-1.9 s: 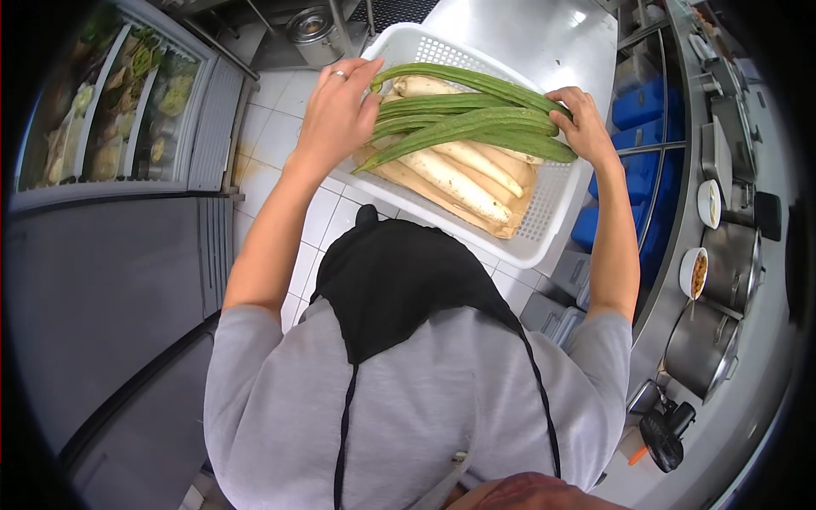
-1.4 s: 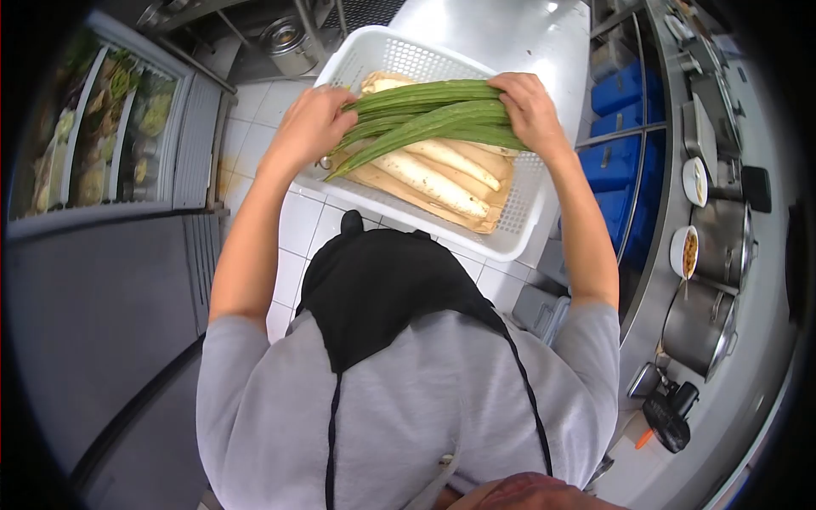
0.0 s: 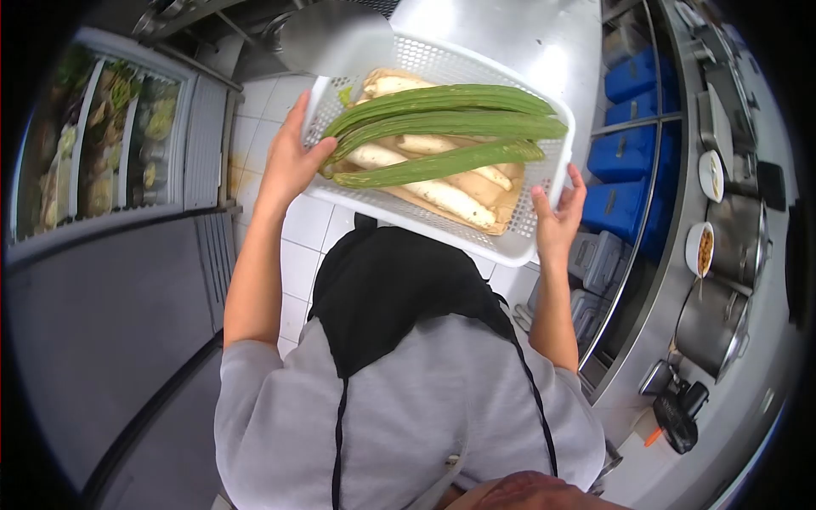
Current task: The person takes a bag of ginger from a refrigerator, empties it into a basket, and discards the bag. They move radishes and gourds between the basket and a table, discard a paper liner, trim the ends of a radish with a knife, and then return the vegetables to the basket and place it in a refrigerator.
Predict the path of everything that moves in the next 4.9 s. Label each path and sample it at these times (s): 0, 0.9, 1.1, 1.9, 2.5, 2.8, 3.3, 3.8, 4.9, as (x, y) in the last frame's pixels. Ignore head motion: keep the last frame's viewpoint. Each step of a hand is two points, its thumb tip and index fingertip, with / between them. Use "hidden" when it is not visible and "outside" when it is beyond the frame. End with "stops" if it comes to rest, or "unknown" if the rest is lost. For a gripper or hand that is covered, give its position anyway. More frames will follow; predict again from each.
white perforated vegetable basket: (436, 147) (447, 146) (444, 157) (584, 287) (617, 257) (631, 212) (622, 158) (607, 111) (523, 42)
white basket of carrots: hidden hidden hidden hidden (558, 91) (558, 91) (553, 91) (549, 91) (520, 96)
left hand: (334, 141)/(310, 93) (320, 119)/(328, 113) (325, 125)/(336, 105) (531, 252)/(556, 209) (614, 192)/(615, 172) (624, 143)/(623, 124) (630, 123)/(620, 98) (562, 129)/(547, 112) (542, 129)/(534, 122)
right hand: (539, 185)/(570, 166) (527, 203)/(530, 181) (523, 224)/(525, 199) (597, 349)/(598, 334) (615, 326)/(615, 305) (630, 278)/(628, 261) (639, 217)/(636, 206) (625, 149)/(622, 145) (540, 57)/(537, 57)

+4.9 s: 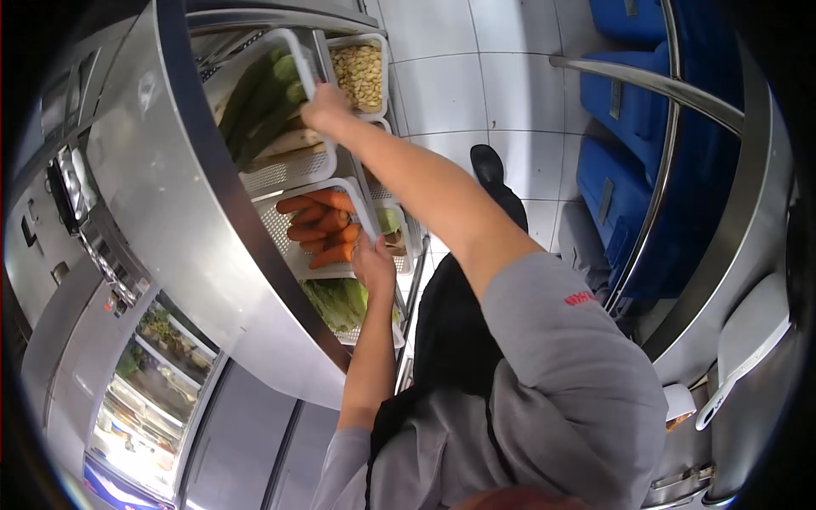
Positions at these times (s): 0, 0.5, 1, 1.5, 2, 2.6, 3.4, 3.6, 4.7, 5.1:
left hand: (379, 239)/(367, 232) (382, 242)/(364, 230) (404, 370)/(396, 357) (322, 308)/(243, 285) (314, 321)/(246, 312) (318, 321)/(245, 299) (343, 427)/(334, 425) (337, 426)/(330, 423) (325, 350)/(324, 340) (350, 338)/(360, 332)
right hand: (305, 113)/(313, 97) (477, 142)/(482, 151) (500, 218)/(502, 216) (405, 135)/(408, 136) (380, 92)/(385, 84) (379, 97)/(392, 90) (507, 277)/(506, 277) (490, 305)/(503, 309) (450, 359)/(455, 355) (435, 370)/(438, 366)

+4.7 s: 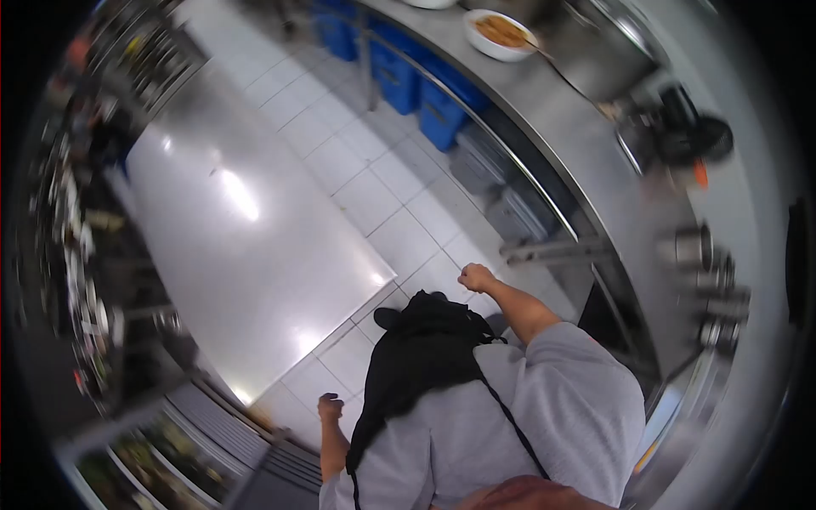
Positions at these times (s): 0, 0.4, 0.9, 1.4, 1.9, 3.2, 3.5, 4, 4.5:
round lined trash bin: (534, 368) (534, 368) (534, 368) (534, 368) (534, 368) (588, 333) (600, 323) (617, 357) (617, 357)
left hand: (341, 401)/(336, 391) (350, 331)/(358, 321) (427, 348)/(435, 344) (444, 334)/(453, 327) (469, 407)/(471, 397) (549, 347)/(549, 346) (577, 310)/(569, 306) (460, 417)/(457, 412) (480, 440)/(485, 429)
right hand: (459, 279)/(463, 280) (476, 340)/(478, 341) (503, 440)/(495, 445) (487, 460)/(480, 462) (525, 458)/(522, 457) (579, 369)/(572, 370) (566, 404)/(565, 401) (564, 475)/(557, 470) (561, 490)/(559, 481)

